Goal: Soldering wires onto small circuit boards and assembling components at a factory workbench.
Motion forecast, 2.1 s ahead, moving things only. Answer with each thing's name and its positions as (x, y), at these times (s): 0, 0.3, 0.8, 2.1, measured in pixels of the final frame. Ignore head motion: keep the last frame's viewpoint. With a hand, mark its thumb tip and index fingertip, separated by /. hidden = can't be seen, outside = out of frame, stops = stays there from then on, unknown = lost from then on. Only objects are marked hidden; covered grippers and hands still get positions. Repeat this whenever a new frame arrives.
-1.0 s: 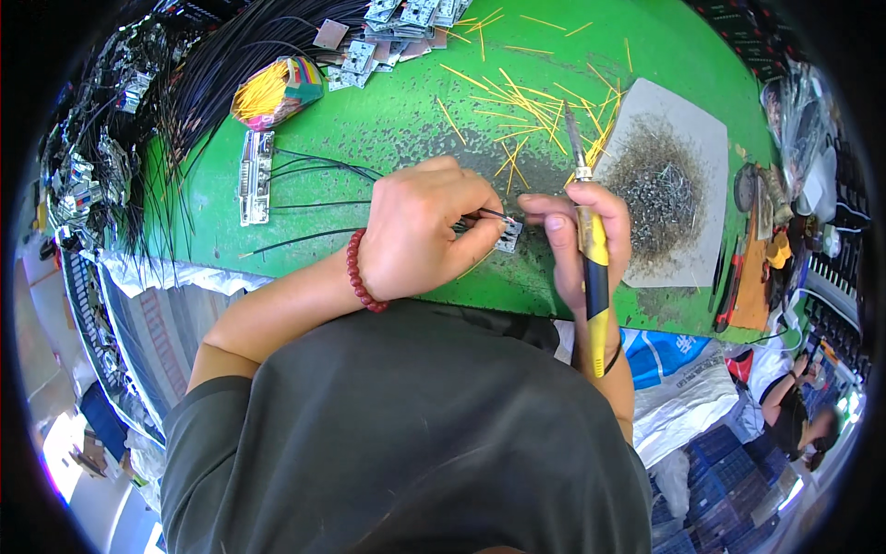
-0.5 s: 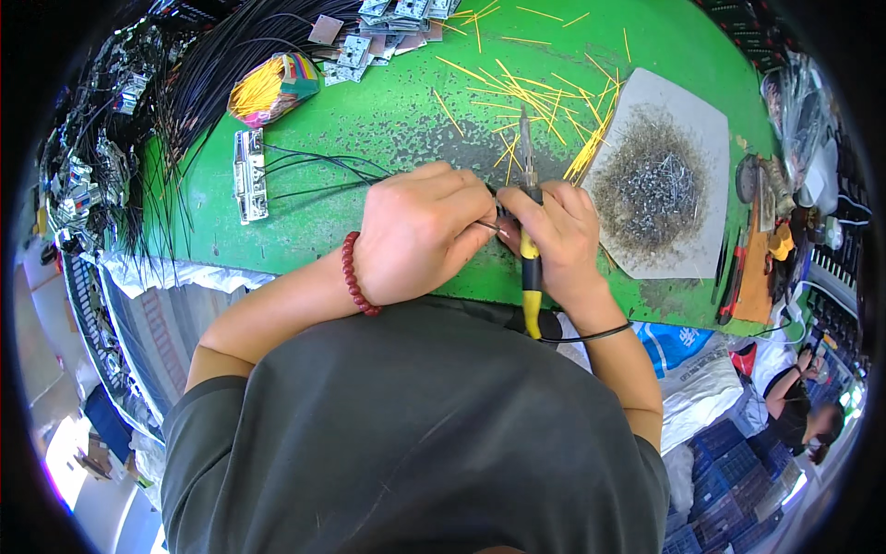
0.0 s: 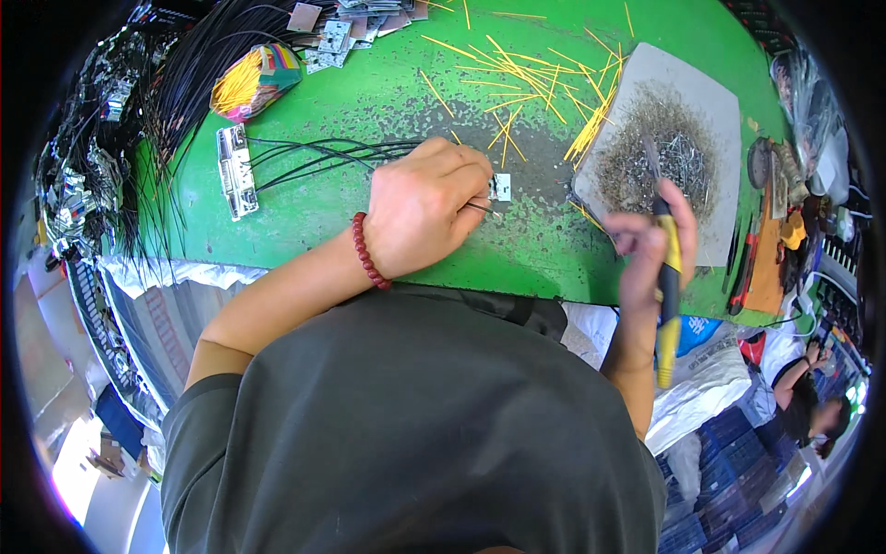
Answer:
yellow and black soldering iron: (667, 263) (698, 282) (718, 293) (723, 281)
black wires with attached long metal board: (284, 163) (292, 162) (311, 160) (313, 160)
right hand: (650, 224)/(653, 181) (708, 269)/(690, 231) (710, 269)/(716, 264) (716, 254)/(721, 252)

